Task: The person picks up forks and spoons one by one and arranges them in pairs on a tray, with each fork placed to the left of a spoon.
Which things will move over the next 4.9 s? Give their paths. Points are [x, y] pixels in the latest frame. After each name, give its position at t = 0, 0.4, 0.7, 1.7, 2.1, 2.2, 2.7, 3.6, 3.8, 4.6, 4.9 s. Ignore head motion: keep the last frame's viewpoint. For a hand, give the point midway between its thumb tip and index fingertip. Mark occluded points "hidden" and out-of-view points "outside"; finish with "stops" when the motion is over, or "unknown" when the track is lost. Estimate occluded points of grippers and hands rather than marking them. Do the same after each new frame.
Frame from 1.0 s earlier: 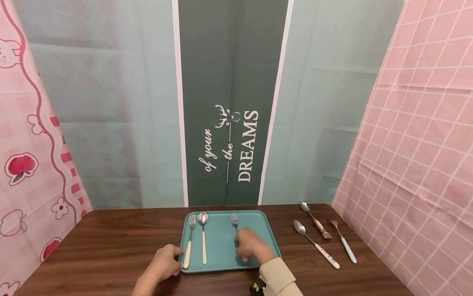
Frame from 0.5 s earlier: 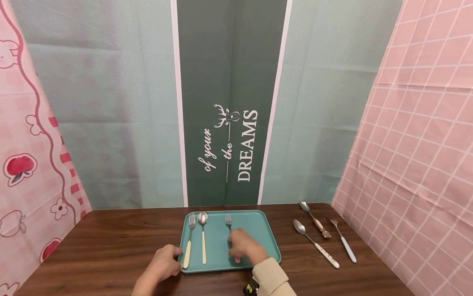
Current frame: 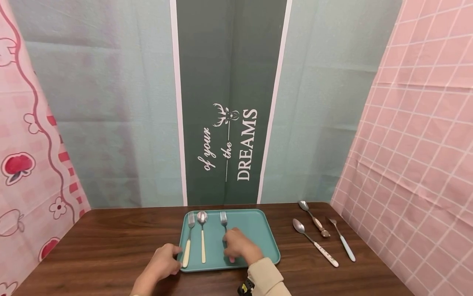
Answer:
right hand: [232, 256] [228, 256] [228, 256] [225, 251] [229, 253] [229, 253] [229, 254] [249, 243] [253, 242] [267, 240] [273, 239]

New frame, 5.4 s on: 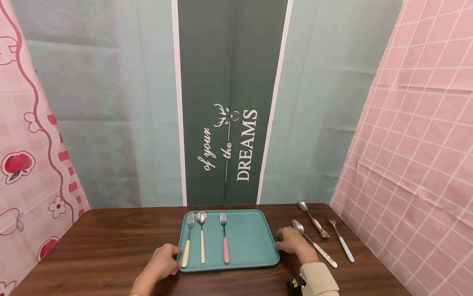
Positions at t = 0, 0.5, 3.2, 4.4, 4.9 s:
spoon with white patterned handle: [313, 243] [313, 243] [311, 241] [305, 235] [301, 233]
right hand: [282, 242] [291, 244] [323, 250] [321, 248] [317, 248]

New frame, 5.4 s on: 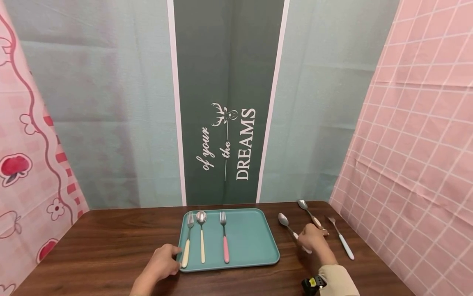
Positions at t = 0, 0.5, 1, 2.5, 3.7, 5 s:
spoon with white patterned handle: [294, 234] [287, 231] [280, 228] [249, 227] [235, 235] [235, 234]
right hand: [312, 244] [301, 241] [291, 237] [257, 235] [244, 244] [243, 243]

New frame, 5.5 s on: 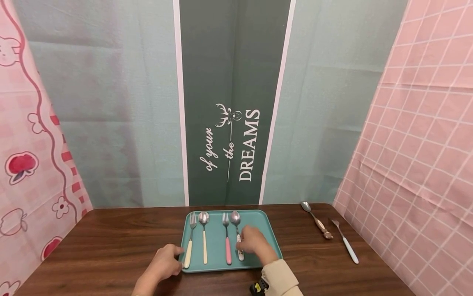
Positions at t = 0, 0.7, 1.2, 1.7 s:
right hand: [245, 250] [244, 248] [251, 245] [262, 239]

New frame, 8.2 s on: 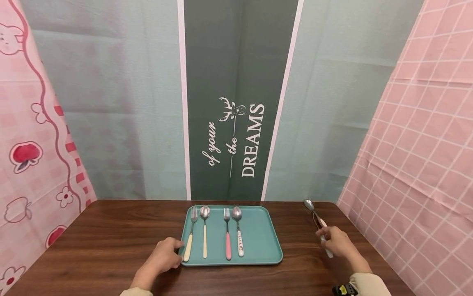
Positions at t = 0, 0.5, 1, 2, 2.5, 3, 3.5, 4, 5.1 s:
pale blue-handled fork: [322, 235] [309, 229] [300, 229] [278, 230] [268, 231] [263, 231] [260, 233] stops
right hand: [327, 242] [316, 242] [305, 243] [282, 243] [273, 245] [267, 246] stops

